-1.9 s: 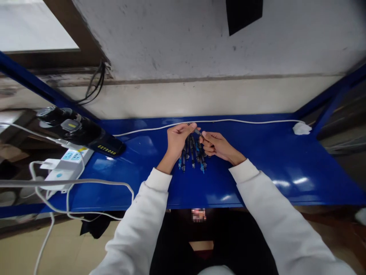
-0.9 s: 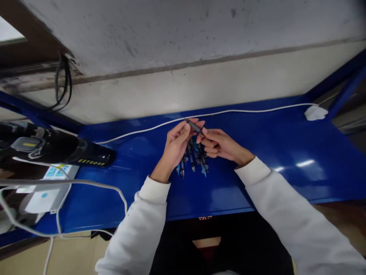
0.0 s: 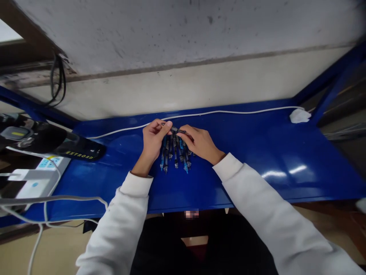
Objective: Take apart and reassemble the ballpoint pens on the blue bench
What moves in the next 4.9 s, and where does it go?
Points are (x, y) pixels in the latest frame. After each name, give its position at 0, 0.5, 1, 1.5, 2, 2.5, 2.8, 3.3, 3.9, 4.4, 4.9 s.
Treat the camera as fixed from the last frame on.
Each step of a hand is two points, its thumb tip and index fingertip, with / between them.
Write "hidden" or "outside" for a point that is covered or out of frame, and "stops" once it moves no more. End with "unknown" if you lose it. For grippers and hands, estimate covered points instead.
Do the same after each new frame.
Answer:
black ballpoint pen: (176, 130) (178, 127) (175, 127) (175, 127) (174, 128) (172, 126) (167, 123) (150, 119) (161, 123) (164, 124) (166, 125)
left hand: (171, 123)/(169, 128) (173, 125)/(171, 117) (174, 123)/(169, 126) (171, 122)/(168, 124) (170, 121)/(165, 130) (164, 117)/(161, 126) (155, 115)/(156, 124) (141, 115)/(144, 118) (155, 114)/(159, 119) (154, 113)/(159, 118) (160, 115)/(160, 120)

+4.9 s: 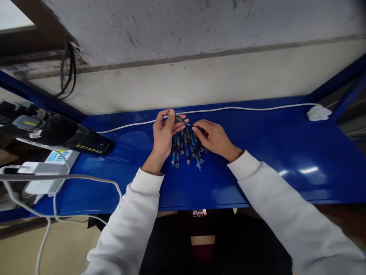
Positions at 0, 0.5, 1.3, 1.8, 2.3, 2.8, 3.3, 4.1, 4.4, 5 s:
black ballpoint pen: (180, 119) (182, 120) (187, 123) (184, 121) (169, 113) (179, 116) (180, 118) (172, 115) (174, 116) (190, 122)
left hand: (176, 109)/(174, 114) (186, 115)/(181, 116) (197, 125)/(195, 124) (193, 121)/(192, 123) (168, 107)/(169, 114) (183, 112)/(184, 119) (190, 118)/(190, 120) (185, 113)/(184, 117) (185, 114)/(184, 118) (200, 125)/(198, 124)
right hand: (194, 129)/(193, 130) (195, 128)/(193, 130) (194, 128)/(200, 133) (193, 130)/(197, 128) (200, 121)/(206, 123) (195, 128)/(199, 125) (194, 128)/(197, 132) (195, 126)/(199, 128) (196, 124)/(200, 128) (194, 130)/(200, 125)

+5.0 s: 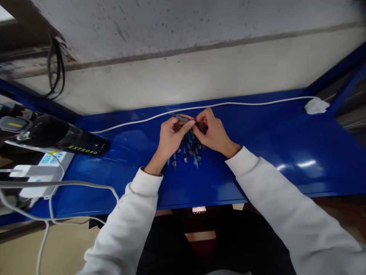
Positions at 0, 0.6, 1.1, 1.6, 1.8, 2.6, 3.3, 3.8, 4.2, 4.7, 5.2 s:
black ballpoint pen: (186, 119) (185, 119) (182, 118) (182, 116) (182, 116) (184, 118) (183, 117) (182, 116) (179, 114) stops
left hand: (196, 121)/(194, 121) (195, 122)/(193, 120) (192, 118)/(189, 118) (193, 120)/(191, 118) (191, 117)/(190, 119) (191, 117)/(191, 118) (191, 117)/(190, 117) (189, 116)/(189, 116) (185, 113)/(186, 117) (184, 112)/(185, 117) (181, 110)/(183, 118)

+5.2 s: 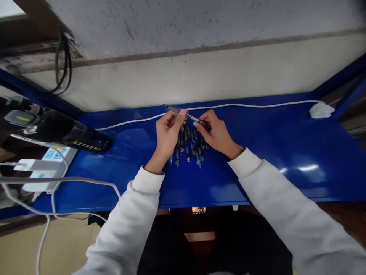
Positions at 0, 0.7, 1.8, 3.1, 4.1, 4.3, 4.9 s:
right hand: (194, 125)/(201, 124) (195, 124)/(199, 123) (194, 125)/(198, 124) (195, 124)/(196, 125) (198, 122)/(198, 130) (198, 121)/(199, 131) (202, 110)/(199, 127)

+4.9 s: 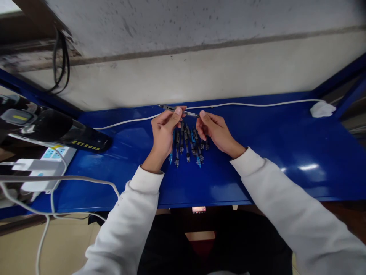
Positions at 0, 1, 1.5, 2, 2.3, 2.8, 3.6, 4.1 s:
black ballpoint pen: (182, 112) (225, 121) (224, 124) (231, 118) (243, 97) (249, 121) (243, 126) (243, 126)
left hand: (182, 108)/(184, 118) (177, 109)/(176, 109) (178, 109)/(178, 111) (184, 120)/(183, 118) (184, 124)/(184, 122) (180, 125)/(182, 123) stops
right hand: (202, 109)/(199, 126) (237, 93)/(236, 115) (240, 96)/(239, 115) (247, 89)/(245, 110) (266, 82)/(248, 102) (245, 130)/(240, 120) (193, 119)/(197, 123) (186, 126)/(194, 133)

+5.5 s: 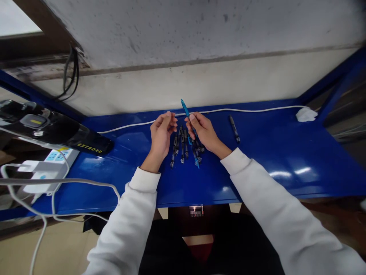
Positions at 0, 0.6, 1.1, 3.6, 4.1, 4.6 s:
light blue ballpoint pen: (188, 116) (180, 123) (180, 124) hidden hidden hidden
right hand: (190, 114)/(187, 122) (179, 125)/(182, 135) (180, 126)/(179, 134) unknown

